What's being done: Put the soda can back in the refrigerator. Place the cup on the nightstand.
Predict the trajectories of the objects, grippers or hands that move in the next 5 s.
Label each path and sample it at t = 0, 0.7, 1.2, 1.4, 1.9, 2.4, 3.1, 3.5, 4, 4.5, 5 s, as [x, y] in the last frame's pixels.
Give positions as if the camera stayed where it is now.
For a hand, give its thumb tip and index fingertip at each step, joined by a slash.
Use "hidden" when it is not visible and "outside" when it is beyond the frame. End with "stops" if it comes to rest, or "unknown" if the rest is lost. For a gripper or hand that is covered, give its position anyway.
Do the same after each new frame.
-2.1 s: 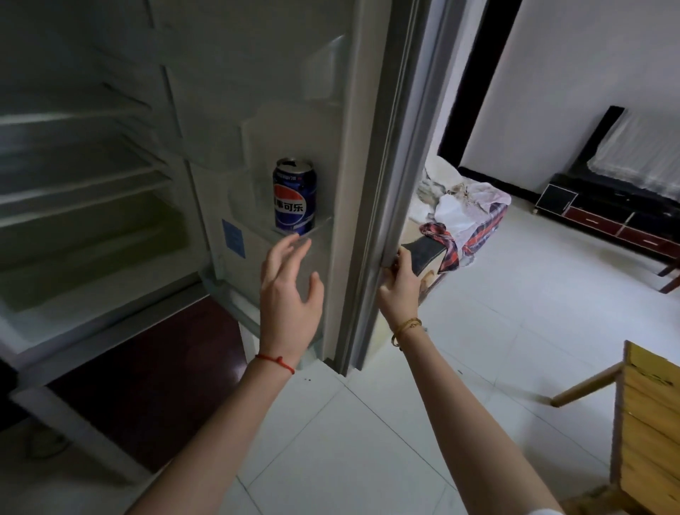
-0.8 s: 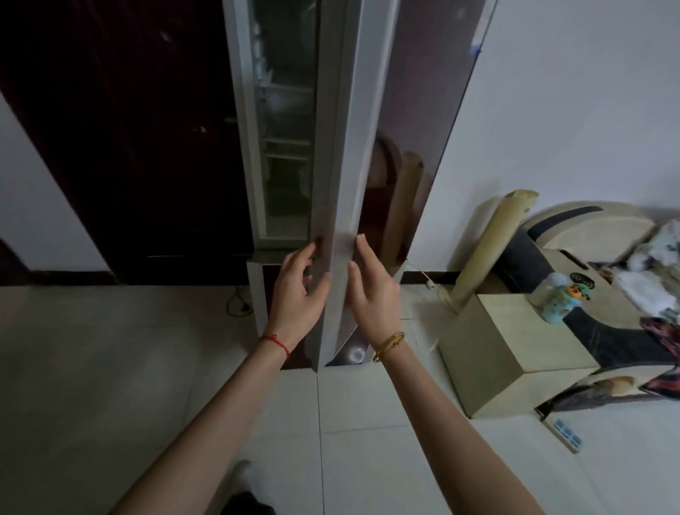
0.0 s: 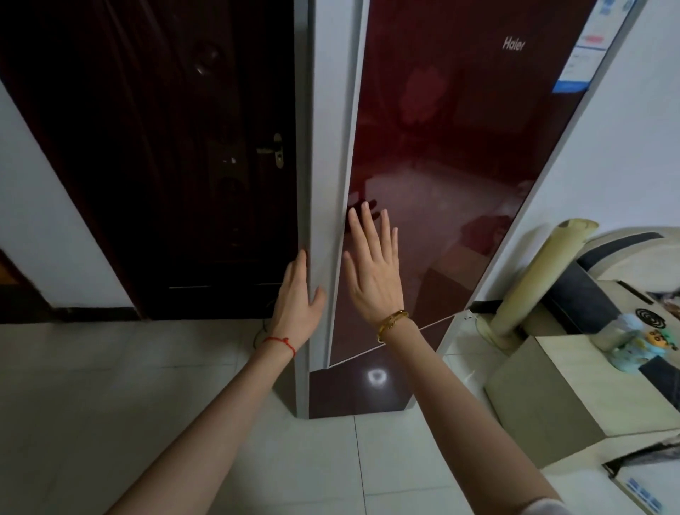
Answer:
dark red upper refrigerator door: [446, 149] [420, 131] [411, 133] [412, 134] [393, 228] [393, 228] [393, 228] [393, 228] [393, 228] hidden hidden
left hand: [323, 283]/[301, 244] [299, 246]/[281, 203] [296, 247]/[282, 206] [294, 247]/[282, 207] [279, 251]/[271, 217] [282, 282]/[284, 246] [336, 350]/[347, 312] [407, 440]/[429, 401] outside unknown
right hand: [351, 250]/[358, 211] [323, 212]/[330, 177] [323, 203]/[327, 169] [325, 205]/[326, 169] [327, 225]/[332, 200] [350, 274]/[365, 249] [422, 371]/[445, 345] outside/[549, 489] outside unknown

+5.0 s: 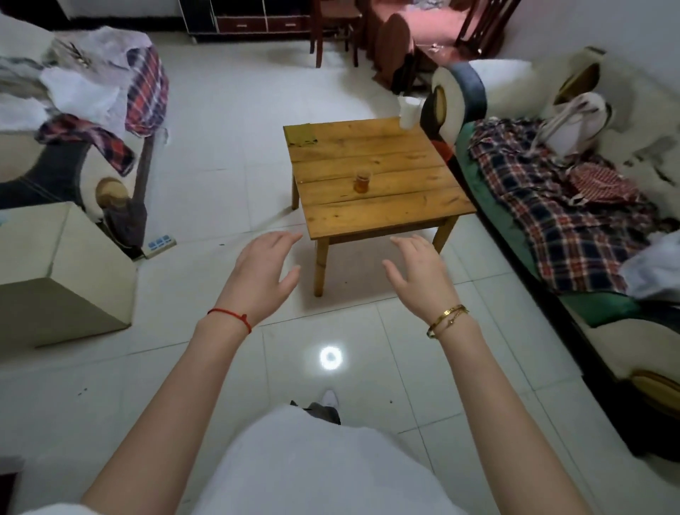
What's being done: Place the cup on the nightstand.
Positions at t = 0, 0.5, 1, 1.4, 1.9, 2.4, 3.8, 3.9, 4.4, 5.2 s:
clear plastic cup of soda: [361, 183] [361, 183] [361, 183] [361, 183] [361, 183] [361, 182] [390, 143] [391, 142] [362, 147] [186, 207]
left hand: [296, 266]/[299, 233] [358, 171]/[360, 151] [384, 143]/[379, 126] [379, 148]/[367, 132] [364, 173]/[353, 166] [370, 184]/[355, 176] [411, 130]/[388, 128] [415, 128]/[391, 127] [384, 139]/[361, 131] [207, 183]/[169, 191]
right hand: [386, 260]/[393, 238] [426, 175]/[432, 162] [435, 136]/[434, 131] [422, 133]/[418, 137] [396, 167]/[390, 173] [380, 183]/[374, 186] [403, 142]/[397, 150] [406, 142]/[399, 150] [378, 144]/[373, 152] [209, 202]/[205, 207]

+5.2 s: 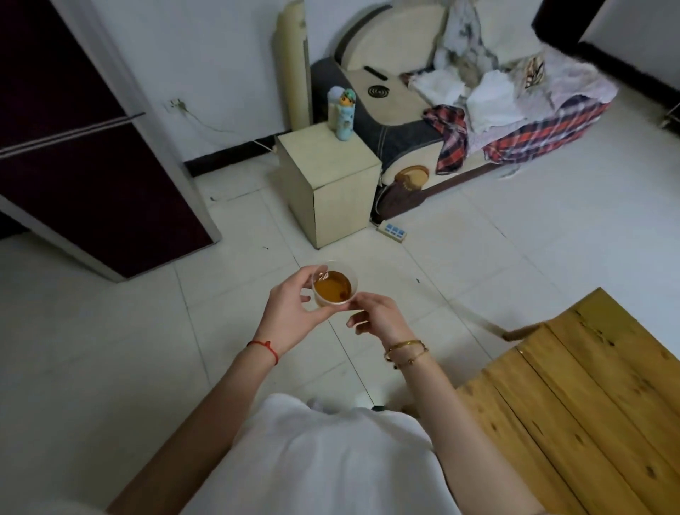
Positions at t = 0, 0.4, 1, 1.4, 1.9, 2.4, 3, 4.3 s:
clear plastic cup of soda: [334, 286] [279, 221] [266, 106] [278, 80] [289, 55] [298, 52] [316, 92] [323, 144]
left hand: [348, 305]/[331, 267] [291, 235]/[276, 209] [275, 115]/[262, 96] [284, 89]/[277, 72] [285, 61]/[291, 47] [293, 56]/[305, 49] [311, 93]/[320, 88] [316, 149]/[326, 141]
right hand: [357, 302]/[343, 304] [307, 241]/[292, 242] [290, 129]/[278, 127] [300, 101]/[289, 101] [301, 75]/[293, 73] [305, 72]/[300, 67] [319, 107]/[316, 106] [324, 157]/[327, 160]

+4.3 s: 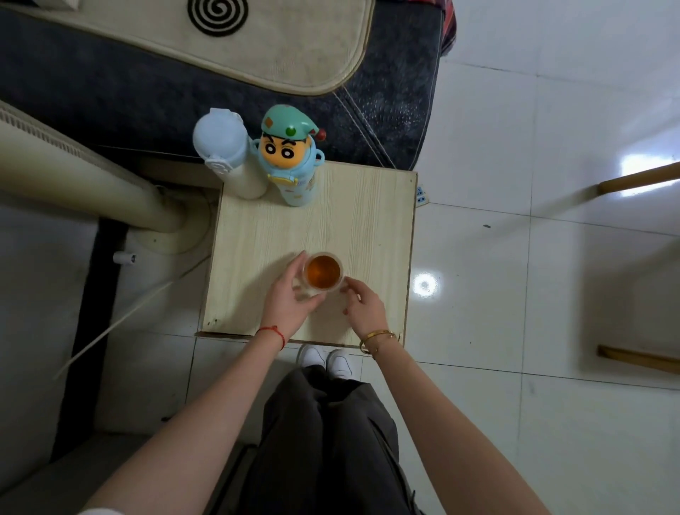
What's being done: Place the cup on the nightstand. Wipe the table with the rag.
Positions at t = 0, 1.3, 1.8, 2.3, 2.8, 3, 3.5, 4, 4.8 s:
left hand: [325, 296]/[307, 253] [350, 468]/[380, 276] outside unknown
right hand: [353, 290]/[346, 279] outside outside unknown

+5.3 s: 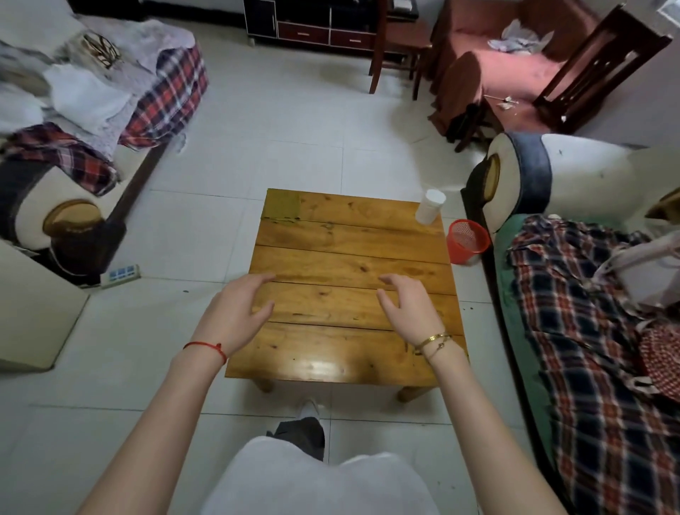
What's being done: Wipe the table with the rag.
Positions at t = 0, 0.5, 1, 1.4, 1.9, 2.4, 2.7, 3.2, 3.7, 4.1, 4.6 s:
olive-yellow folded rag: [282, 205] [282, 205] [282, 205] [282, 205] [283, 204] [284, 209] [301, 224] [363, 253] [422, 295] [410, 326] [385, 333]
left hand: [274, 299]/[273, 272] [266, 249]/[266, 241] [265, 205]/[265, 210] [266, 202]/[264, 204] [268, 210]/[261, 213] [272, 209]/[272, 210] [289, 228]/[285, 221] [320, 257]/[322, 248] [329, 310]/[328, 292] [336, 341]/[331, 320] [335, 335]/[328, 315]
right hand: [379, 289]/[379, 277] [362, 246]/[361, 248] [330, 199]/[330, 208] [312, 201]/[311, 206] [296, 208]/[298, 213] [297, 206]/[299, 209] [313, 219]/[312, 218] [366, 250]/[371, 252] [423, 300]/[434, 289] [417, 345]/[420, 319] [387, 355]/[385, 336]

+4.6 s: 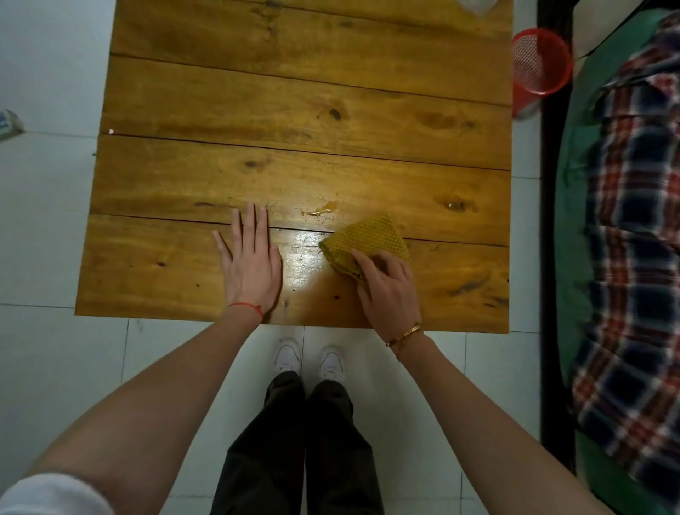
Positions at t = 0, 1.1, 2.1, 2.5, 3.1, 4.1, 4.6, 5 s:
olive-yellow folded rag: [363, 244] [359, 245] [375, 188] [344, 188] [355, 162] [296, 155] [255, 128] [369, 139]
left hand: [271, 245]/[257, 208] [267, 238]/[256, 199] [268, 236]/[257, 198] [267, 237]/[256, 199] [267, 238]/[257, 201] [219, 194]/[217, 158] stops
right hand: [364, 283]/[361, 250] [332, 269]/[342, 232] [349, 189]/[369, 162] [327, 202]/[335, 169] [332, 168]/[344, 139] [276, 176]/[282, 144] [222, 138]/[229, 107] [346, 137]/[368, 116]

